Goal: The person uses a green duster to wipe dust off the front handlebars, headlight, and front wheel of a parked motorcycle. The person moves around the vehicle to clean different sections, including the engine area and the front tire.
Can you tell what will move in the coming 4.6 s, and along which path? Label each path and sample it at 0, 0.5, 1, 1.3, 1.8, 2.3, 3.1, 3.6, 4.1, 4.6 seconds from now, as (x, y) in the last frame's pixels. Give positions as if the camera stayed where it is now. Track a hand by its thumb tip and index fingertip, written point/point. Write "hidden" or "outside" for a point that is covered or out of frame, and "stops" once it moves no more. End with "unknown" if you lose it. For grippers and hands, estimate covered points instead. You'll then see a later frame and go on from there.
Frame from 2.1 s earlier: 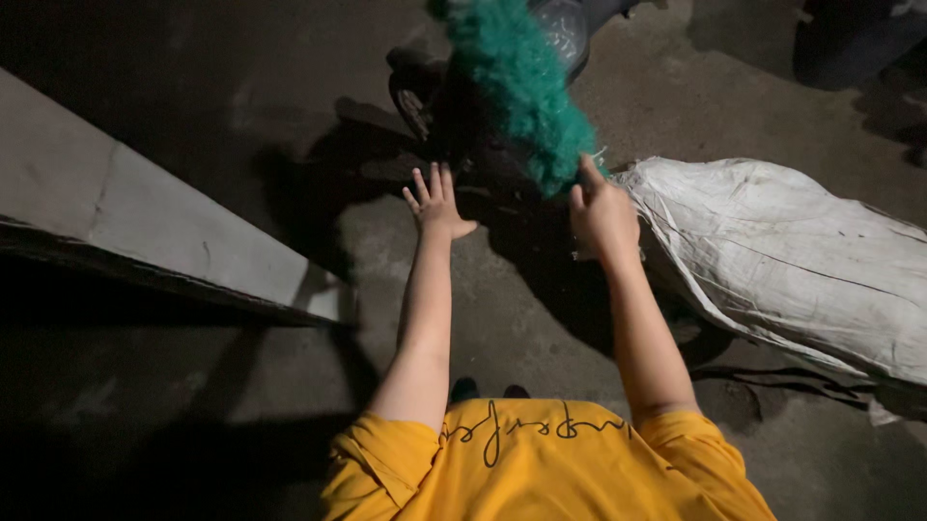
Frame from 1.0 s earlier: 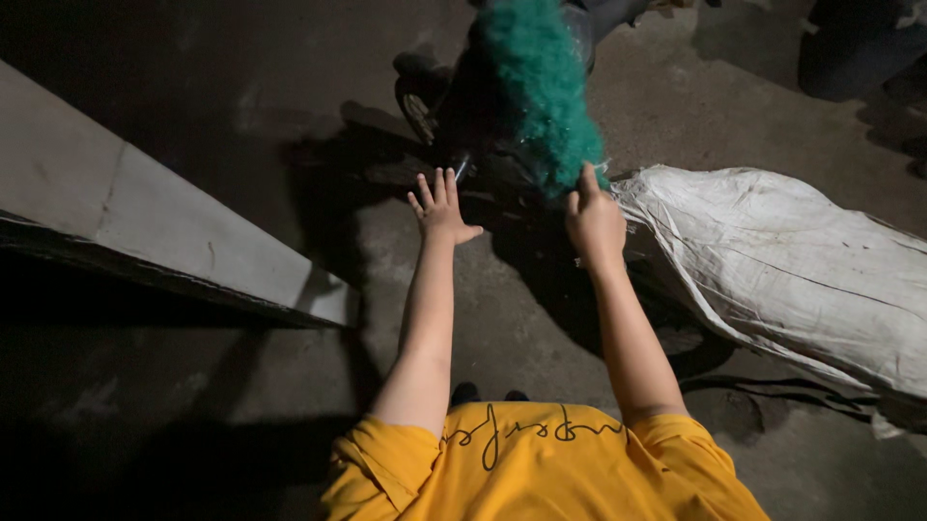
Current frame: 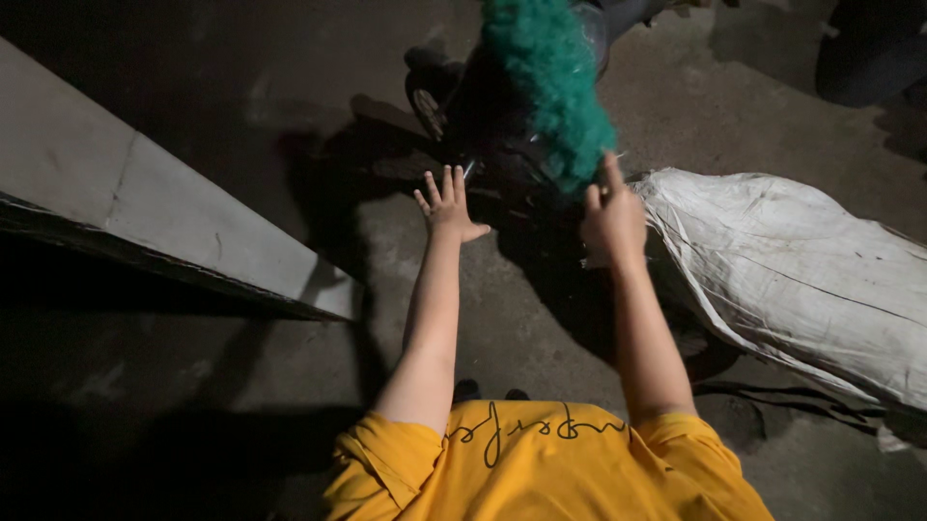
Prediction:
green fluffy duster: (552, 87) (561, 81) (513, 101) (468, 116) (600, 57) (505, 98) (588, 195) (590, 219) (579, 197) (539, 177)
left hand: (487, 231)/(457, 166) (484, 230)/(457, 166) (473, 229)/(456, 169) (479, 230)/(459, 191) (489, 231)/(458, 166) (487, 231)/(457, 166) (484, 231)/(456, 166) (480, 233)/(458, 167) stops
right hand: (593, 190)/(605, 152) (562, 193)/(585, 151) (545, 216)/(552, 175) (534, 207)/(538, 175) (611, 159)/(621, 127) (570, 200)/(580, 166) (596, 258)/(597, 251) (595, 280)/(588, 274) (582, 256)/(582, 244) (529, 239)/(535, 224)

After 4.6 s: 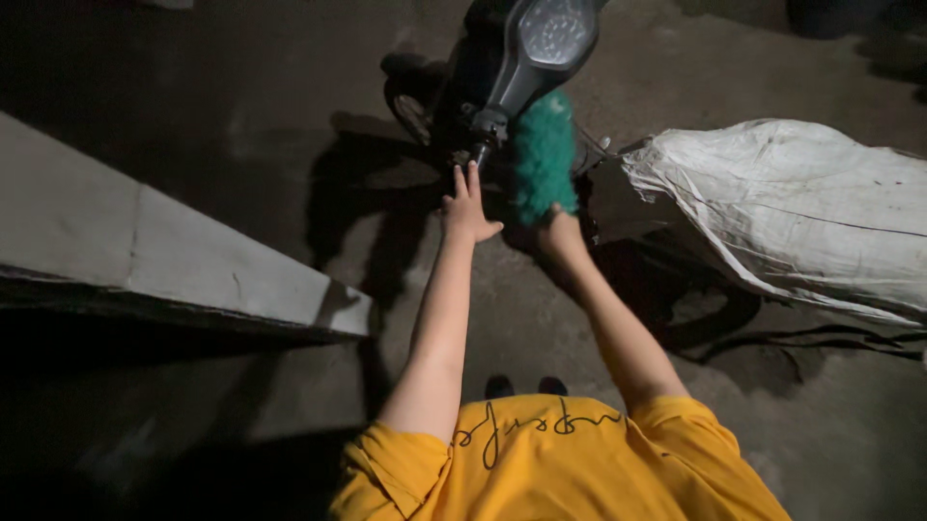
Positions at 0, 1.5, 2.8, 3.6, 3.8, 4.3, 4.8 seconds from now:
green fluffy duster: (545, 159) (549, 173) (511, 178) (532, 219) (523, 211) (512, 183) (535, 205)
left hand: (499, 227)/(470, 161) (480, 179)/(456, 173) (483, 188)/(460, 186) (487, 179)/(465, 175) (488, 181)/(464, 168) stops
right hand: (546, 224)/(548, 207) (592, 222)/(592, 204) (525, 207)/(524, 203) (548, 259)/(545, 258) (535, 253)/(539, 251) (524, 217)/(528, 213) (543, 242)/(546, 242)

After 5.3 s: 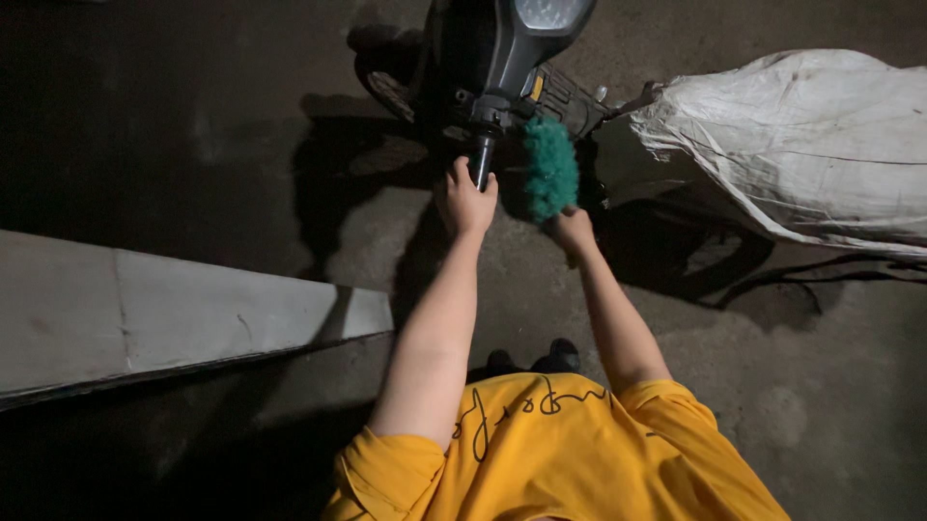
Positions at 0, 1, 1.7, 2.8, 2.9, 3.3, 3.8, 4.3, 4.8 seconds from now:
green fluffy duster: (550, 169) (523, 183) (537, 163) (563, 132) (559, 128) (564, 107) (564, 129) (587, 177) (608, 168)
right hand: (551, 208)/(552, 211) (551, 243)/(555, 220) (562, 221)/(567, 207) (579, 189)/(589, 172) (574, 187)/(584, 168) (581, 153)/(583, 142) (589, 184)/(592, 169) (614, 240)/(622, 224) (624, 242)/(629, 224)

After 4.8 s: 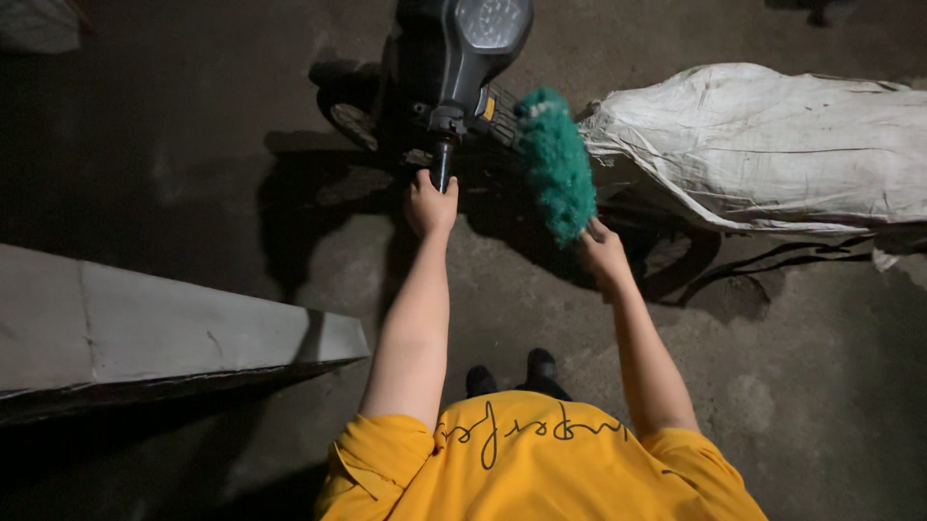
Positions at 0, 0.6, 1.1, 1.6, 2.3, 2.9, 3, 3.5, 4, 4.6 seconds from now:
green fluffy duster: (558, 166) (534, 133) (518, 176) (572, 75) (572, 123) (552, 114) (553, 115) (554, 116) (569, 115) (580, 102)
left hand: (454, 180)/(430, 173) (453, 179)/(429, 173) (455, 177)/(432, 172) (454, 177)/(433, 175) (455, 174)/(434, 175) (454, 179)/(434, 177) (454, 179)/(435, 178) (453, 179)/(431, 171) (469, 191)/(445, 132) (458, 189)/(443, 136)
right hand: (580, 231)/(583, 217) (553, 210)/(561, 195) (535, 233)/(544, 220) (572, 185)/(588, 162) (576, 203)/(587, 186) (561, 205)/(575, 189) (561, 207)/(574, 191) (568, 207)/(579, 192) (590, 207)/(598, 194) (605, 192)/(612, 176)

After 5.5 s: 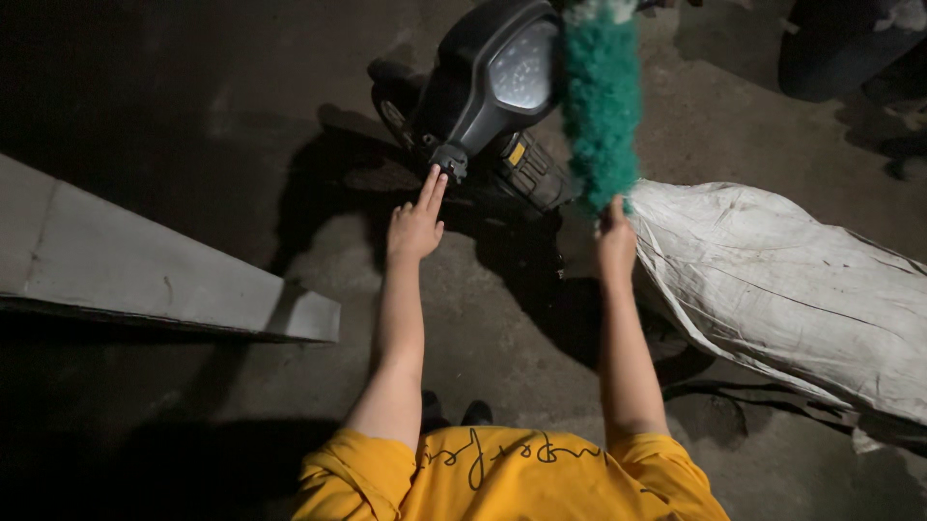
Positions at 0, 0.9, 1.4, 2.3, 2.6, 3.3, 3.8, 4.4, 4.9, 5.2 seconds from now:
green fluffy duster: (603, 104) (589, 120) (583, 99) (589, 114) (589, 113) (632, 143) (622, 126) (631, 135) (603, 156) (590, 159)
right hand: (602, 226)/(616, 194) (591, 236)/(608, 215) (619, 214)/(627, 175) (590, 237)/(606, 213) (594, 240)/(608, 212) (623, 233)/(638, 221) (608, 243)/(626, 227) (608, 226)/(621, 210) (588, 248)/(608, 237) (579, 251)/(599, 239)

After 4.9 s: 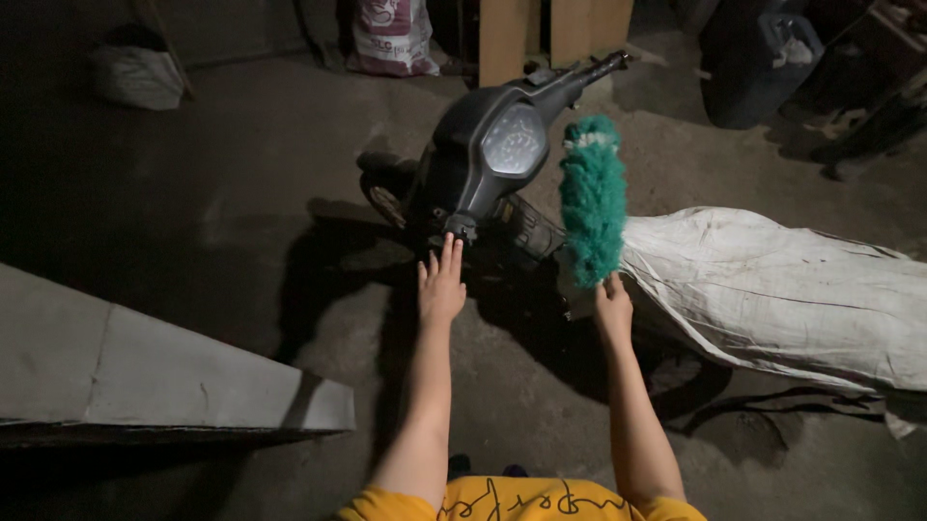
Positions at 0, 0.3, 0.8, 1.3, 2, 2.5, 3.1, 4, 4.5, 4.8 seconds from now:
green fluffy duster: (592, 201) (583, 205) (581, 206) (586, 213) (600, 208) (574, 180) (598, 197) (601, 169) (585, 211) (588, 218)
right hand: (598, 283)/(612, 270) (593, 286)/(607, 273) (591, 287)/(604, 274) (593, 294)/(605, 280) (598, 292)/(614, 280) (584, 286)/(594, 261) (598, 283)/(615, 270) (601, 262)/(606, 248) (586, 296)/(595, 297) (588, 306)/(589, 303)

